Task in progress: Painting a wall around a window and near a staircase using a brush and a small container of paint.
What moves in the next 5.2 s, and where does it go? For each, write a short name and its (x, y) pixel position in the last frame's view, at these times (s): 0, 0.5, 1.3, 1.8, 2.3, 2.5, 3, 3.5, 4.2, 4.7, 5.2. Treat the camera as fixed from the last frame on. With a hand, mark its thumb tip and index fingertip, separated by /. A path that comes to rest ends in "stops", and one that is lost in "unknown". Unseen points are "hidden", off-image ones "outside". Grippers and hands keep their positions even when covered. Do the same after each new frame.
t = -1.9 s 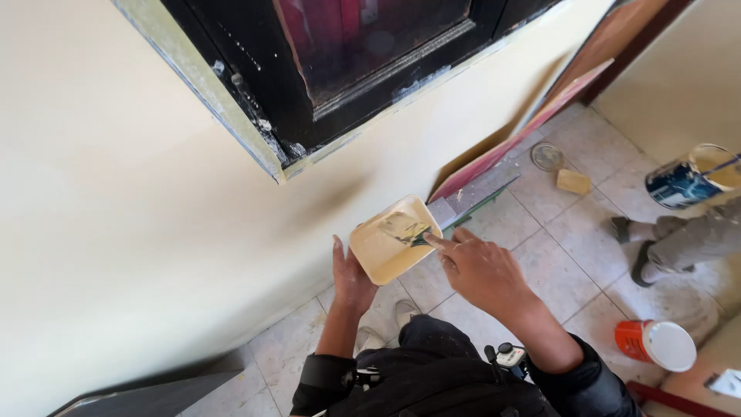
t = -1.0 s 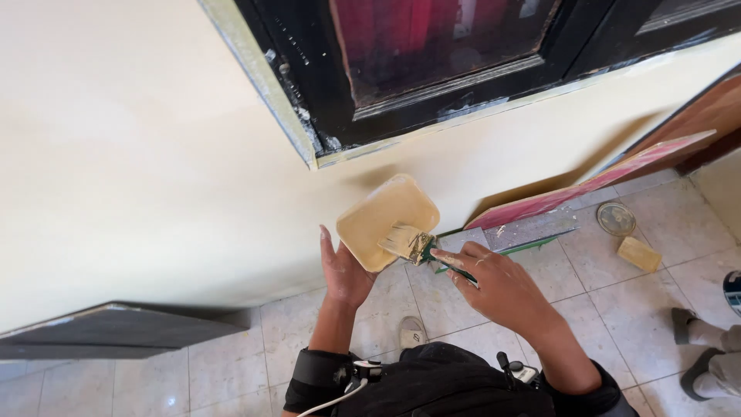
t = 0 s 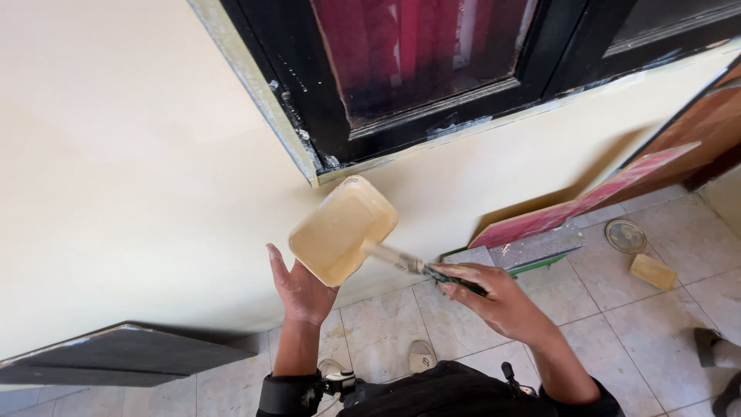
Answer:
small rectangular tub of cream paint: (343, 231) (344, 233) (356, 243) (340, 241) (317, 242) (319, 238) (312, 248) (311, 244) (312, 216) (338, 225) (350, 231)
green-handled paintbrush: (421, 268) (462, 250) (467, 227) (470, 177) (436, 216) (431, 190) (422, 234) (427, 200) (419, 187) (475, 189) (476, 222)
left hand: (266, 247)/(318, 221) (265, 248)/(319, 222) (278, 242)/(334, 230) (266, 247)/(318, 226) (238, 258)/(293, 230) (242, 254)/(294, 225) (233, 267)/(286, 239) (233, 265)/(287, 235) (236, 237)/(286, 204) (263, 236)/(316, 212) (276, 237)/(328, 218)
right hand: (445, 290)/(433, 263) (483, 270)/(471, 265) (473, 232)/(470, 245) (481, 196)/(469, 190) (442, 226)/(446, 244) (443, 207)/(438, 204) (427, 238)/(429, 254) (433, 215)/(432, 212) (430, 202)/(426, 203) (482, 203)/(475, 207) (481, 223)/(476, 234)

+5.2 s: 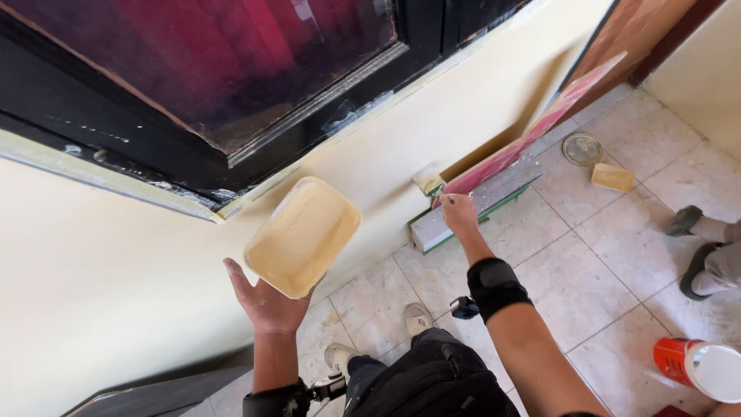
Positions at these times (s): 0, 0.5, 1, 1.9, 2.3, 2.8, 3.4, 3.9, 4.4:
small rectangular tub of cream paint: (302, 237) (304, 238) (315, 235) (301, 228) (319, 225) (318, 237) (339, 251) (323, 247) (310, 252)
green-handled paintbrush: (438, 191) (447, 132) (462, 169) (441, 180) (382, 187) (356, 229) (362, 266) (375, 252) (411, 243)
left hand: (223, 266)/(279, 230) (225, 263)/(279, 226) (241, 259)/(293, 228) (230, 257)/(280, 224) (244, 249)/(297, 215) (245, 271)/(292, 231) (269, 271)/(308, 238) (254, 290)/(299, 244) (245, 311)/(290, 253)
right hand: (441, 190)/(440, 203) (459, 143)/(449, 150) (466, 172)/(472, 180) (449, 182)/(449, 194) (415, 200)/(406, 190) (381, 230)/(377, 223) (384, 255)/(399, 257) (406, 256)/(393, 244) (446, 254)/(424, 231)

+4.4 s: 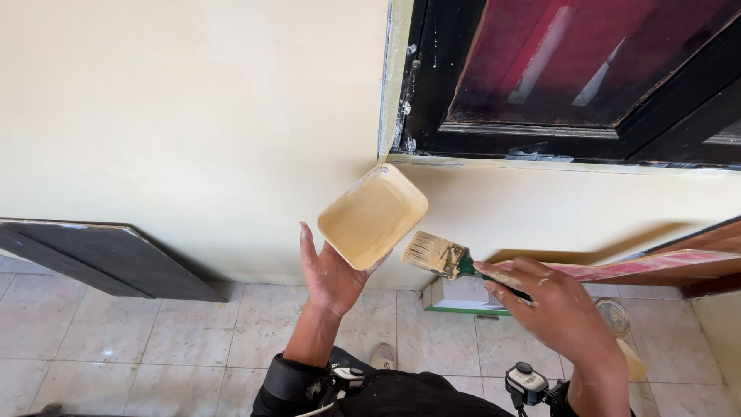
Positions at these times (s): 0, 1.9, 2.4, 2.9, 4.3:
small rectangular tub of cream paint: (373, 217) (307, 221) (301, 191) (296, 164) (276, 83)
green-handled paintbrush: (461, 263) hidden hidden (449, 171) outside
left hand: (298, 226)/(354, 207) (252, 217)/(285, 204) unknown

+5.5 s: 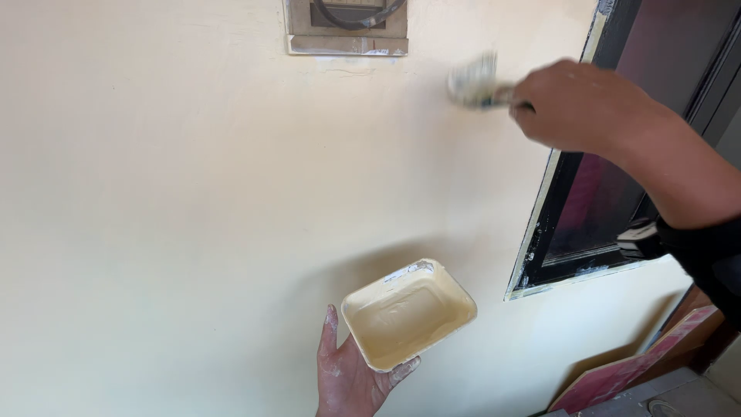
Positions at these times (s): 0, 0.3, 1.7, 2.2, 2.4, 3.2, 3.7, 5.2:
small rectangular tub of cream paint: (409, 314) (414, 312) (413, 318) (403, 321) (409, 319) (408, 323) (408, 327) (409, 332)
green-handled paintbrush: (492, 94) (488, 62) (439, 186) (459, 199) (478, 207) (503, 180) (511, 109) hidden
left hand: (327, 307)/(389, 289) (336, 305)/(397, 293) (334, 313)/(396, 301) (328, 320)/(386, 306) (333, 315)/(391, 304) (334, 319)/(392, 309) stops
right hand: (530, 102)/(529, 107) (525, 70)/(525, 68) (473, 182)/(460, 182) (488, 216)/(480, 211) (506, 207)/(498, 209) (535, 189)/(531, 190) (541, 125)/(538, 125) unknown

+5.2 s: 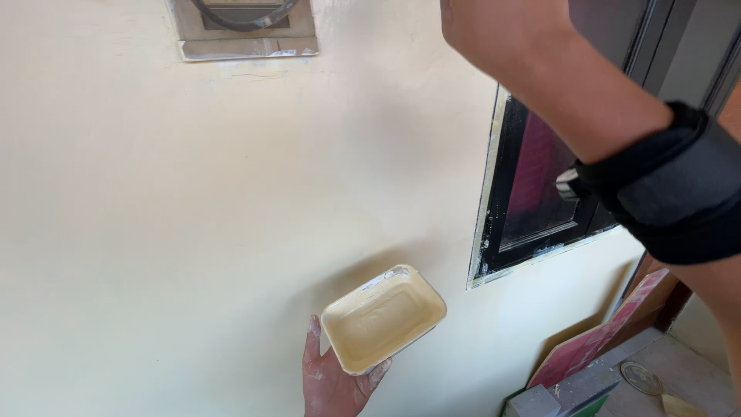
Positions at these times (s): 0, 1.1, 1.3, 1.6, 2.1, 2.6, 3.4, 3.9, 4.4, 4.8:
small rectangular tub of cream paint: (383, 319) (393, 378) (401, 379) (421, 378) (430, 395) (401, 407) (397, 405) (427, 393) (408, 406) (402, 403)
green-handled paintbrush: hidden (468, 366) (465, 379) (479, 377) (484, 401) (489, 415) outside outside outside (581, 369)
left hand: (311, 319)/(365, 302) (329, 375)/(377, 366) (342, 377)/(383, 365) (364, 390)/(388, 364) outside/(394, 388) outside/(378, 410) outside/(372, 404) outside/(402, 390) outside/(380, 399) outside/(369, 401)

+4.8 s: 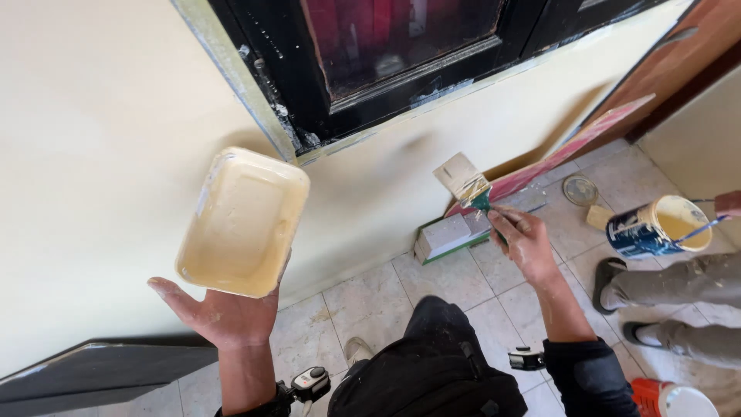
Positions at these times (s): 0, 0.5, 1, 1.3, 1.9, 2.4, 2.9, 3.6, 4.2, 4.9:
small rectangular tub of cream paint: (242, 221) (262, 273) (310, 267) (307, 245) (305, 250) (319, 249) (314, 252) (318, 257) (333, 244) (393, 183)
green-handled paintbrush: (478, 198) (471, 174) (454, 175) (441, 190) (426, 176) (423, 175) (419, 171) (456, 151) (461, 148) (492, 170)
left hand: (153, 286)/(210, 218) (236, 355)/(245, 282) (279, 345)/(286, 275) (252, 321)/(278, 251) (213, 259)/(278, 235) (225, 249)/(293, 233) (222, 255)/(287, 237) (228, 257)/(291, 241) (244, 249)/(306, 229) (330, 200)/(368, 176)
right hand: (493, 214)/(485, 210) (488, 190)/(479, 181) (469, 189)/(460, 184) (454, 204)/(445, 204) (435, 191)/(423, 192) (433, 191)/(419, 191) (429, 187)/(422, 199) (466, 170)/(454, 172) (471, 167)/(462, 167) (499, 174)/(495, 182)

